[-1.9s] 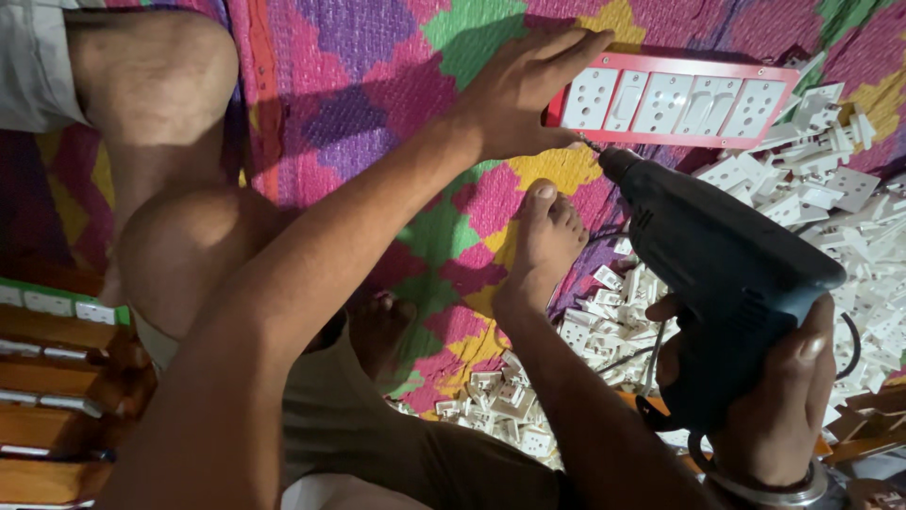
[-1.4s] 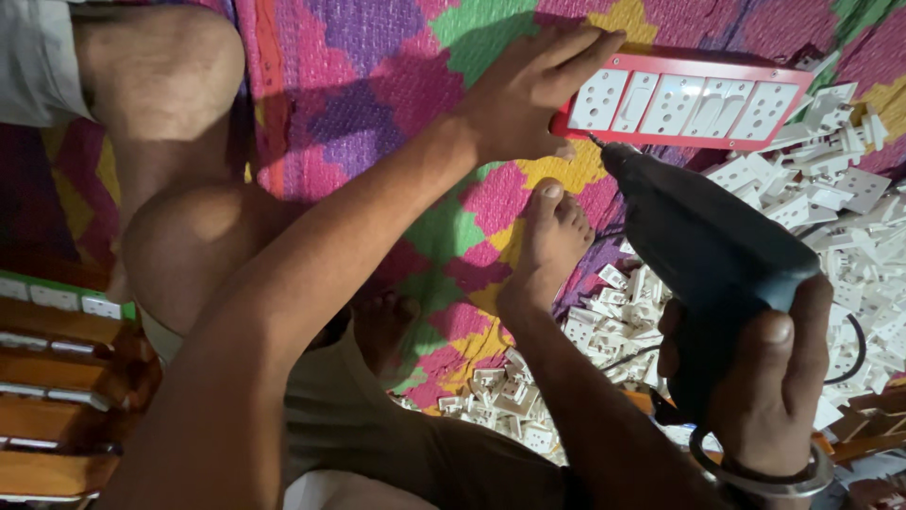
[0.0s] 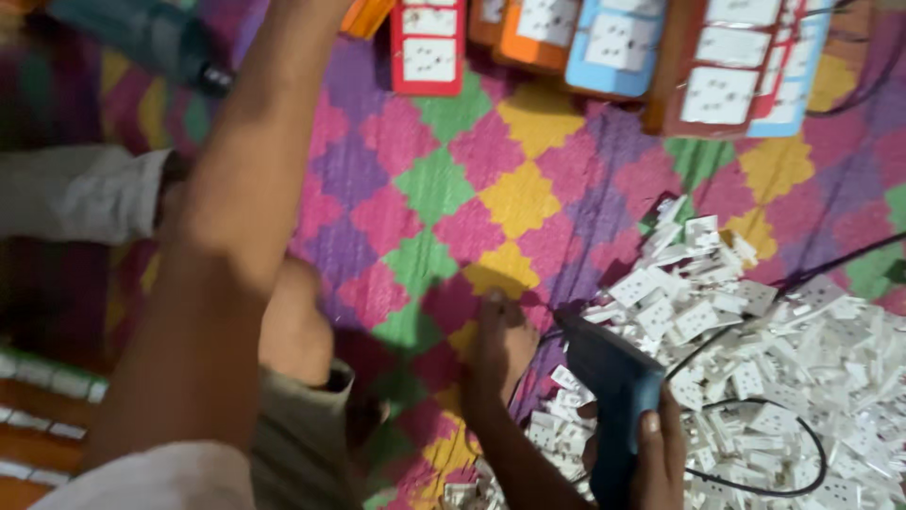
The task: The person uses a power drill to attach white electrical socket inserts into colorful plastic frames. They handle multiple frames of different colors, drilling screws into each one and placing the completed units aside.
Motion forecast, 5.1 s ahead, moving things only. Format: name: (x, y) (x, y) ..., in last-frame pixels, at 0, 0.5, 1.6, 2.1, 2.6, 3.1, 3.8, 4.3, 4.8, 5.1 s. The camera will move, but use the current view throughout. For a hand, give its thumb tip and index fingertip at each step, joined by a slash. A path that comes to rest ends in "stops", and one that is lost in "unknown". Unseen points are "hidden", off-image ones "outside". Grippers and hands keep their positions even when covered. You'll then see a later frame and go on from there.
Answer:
dark blue power drill: (616, 390) (640, 384) (663, 383) (670, 375) (641, 372) (584, 335) (636, 295) (634, 293) (636, 290) (612, 280)
orange switchboard with white sockets: (365, 14) (449, 118) (524, 238) (526, 237) (523, 235) stops
left hand: (472, 24)/outside (468, 199)/(456, 109) (537, 272)/(535, 199) (537, 269)/(534, 199) (524, 271)/(536, 204) (530, 264)/(532, 204) (518, 274)/(537, 211) (514, 274)/(536, 210) (514, 273)/(535, 208) (518, 273)/(531, 204)
right hand: (496, 297)/(486, 297) (486, 306)/(485, 303) (490, 299)/(504, 306) (492, 300)/(503, 305) (494, 305)/(499, 309) (582, 341)/(607, 307) (666, 323)/(668, 290) (665, 313)/(666, 282) (669, 310)/(675, 276) (639, 299)/(651, 267)

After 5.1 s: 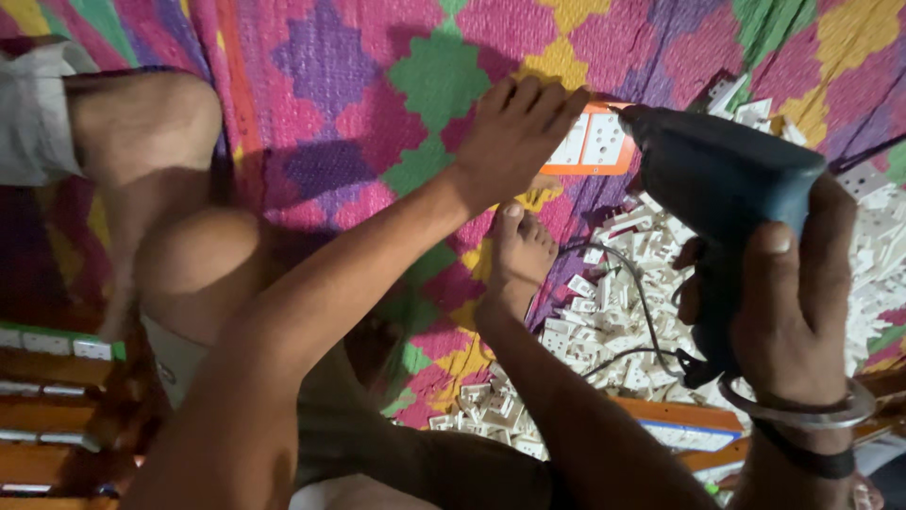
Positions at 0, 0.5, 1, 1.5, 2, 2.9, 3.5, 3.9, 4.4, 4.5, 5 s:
dark blue power drill: (726, 195) (750, 223) (687, 192) (680, 188) (679, 220) (637, 241) (674, 249) (690, 302) (704, 299) (705, 287) (772, 318)
orange switchboard with white sockets: (565, 137) (585, 123) (580, 129) (578, 128) (584, 117) (582, 104) (586, 110) hidden hidden hidden hidden
orange switchboard with white sockets: hidden hidden hidden hidden hidden hidden hidden outside outside outside (497, 40)
left hand: (551, 179)/(580, 86) (527, 161)/(548, 75) (525, 158)/(541, 79) (522, 155)/(538, 74) (531, 156)/(539, 64) (531, 148)/(535, 52) (514, 123)/(537, 43) unknown
right hand: (782, 227)/(780, 176) (833, 294)/(796, 221) (759, 241)/(732, 175) (748, 230)/(734, 165) (738, 258)/(721, 193) (680, 297)/(683, 231) (738, 283)/(703, 253) (721, 343)/(738, 287) (695, 336)/(738, 289) (683, 329)/(729, 281) (755, 372)/(776, 305)

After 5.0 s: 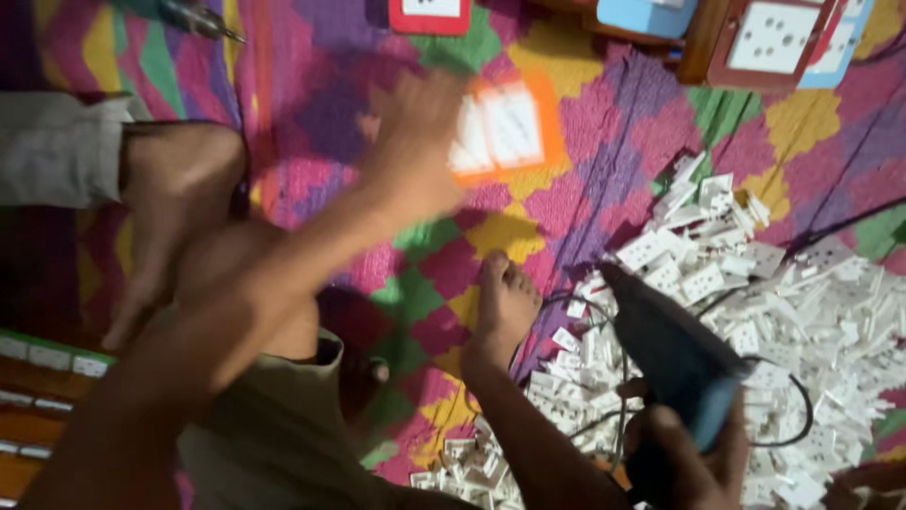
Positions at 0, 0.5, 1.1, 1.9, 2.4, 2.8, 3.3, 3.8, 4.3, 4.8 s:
dark blue power drill: (679, 361) (655, 340) (639, 317) (632, 305) (660, 236) (666, 242) (660, 244) (684, 252) (614, 232) (610, 231)
orange switchboard with white sockets: (470, 135) (538, 203) (535, 197) (534, 203) (535, 195) (536, 194) (537, 197) (540, 186) (568, 187) (566, 189)
left hand: (470, 173)/(461, 86) (535, 229)/(551, 162) (537, 223)/(552, 157) (538, 223)/(556, 161) (527, 228)/(556, 163) (524, 227)/(554, 161) (528, 219)/(555, 161) (496, 216)/(513, 152) (521, 222)/(522, 151) (518, 222)/(521, 152)
right hand: (663, 404)/(687, 352) (707, 388)/(672, 323) (690, 360)/(655, 311) (682, 336)/(659, 286) (707, 268)/(692, 230) (716, 267)/(697, 233) (701, 264)/(683, 244) (742, 306)/(690, 259) (658, 269)/(649, 221) (648, 251)/(639, 215)

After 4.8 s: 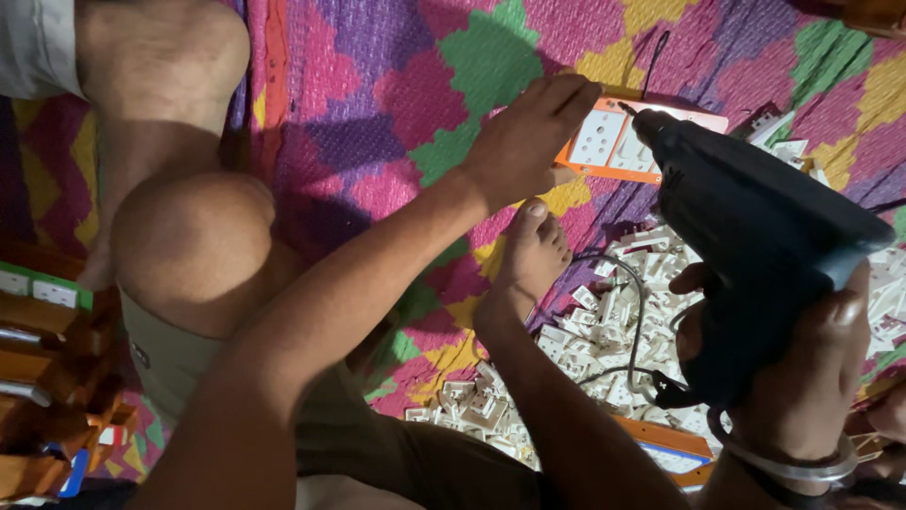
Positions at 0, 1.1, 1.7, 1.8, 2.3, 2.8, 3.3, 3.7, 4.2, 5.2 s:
dark blue power drill: (762, 234) (772, 232) (796, 234) (794, 229) (758, 205) (709, 300) (712, 299) (703, 296) (699, 312) (704, 310)
left hand: (567, 175)/(595, 86) (570, 173)/(601, 89) (568, 178)/(597, 89) (569, 180)/(594, 86) (576, 180)/(599, 90) (581, 174)/(608, 83) (575, 170)/(604, 76) (569, 167)/(603, 76) (568, 145)/(610, 80) outside
right hand: (857, 288)/(791, 212) (866, 312)/(814, 217) (905, 292)/(771, 229) (901, 292)/(766, 229) (851, 252)/(793, 192) (566, 214)/(554, 219) (542, 197)/(537, 201) (541, 196)/(539, 200) (545, 202)/(532, 212) (717, 342)/(755, 294)

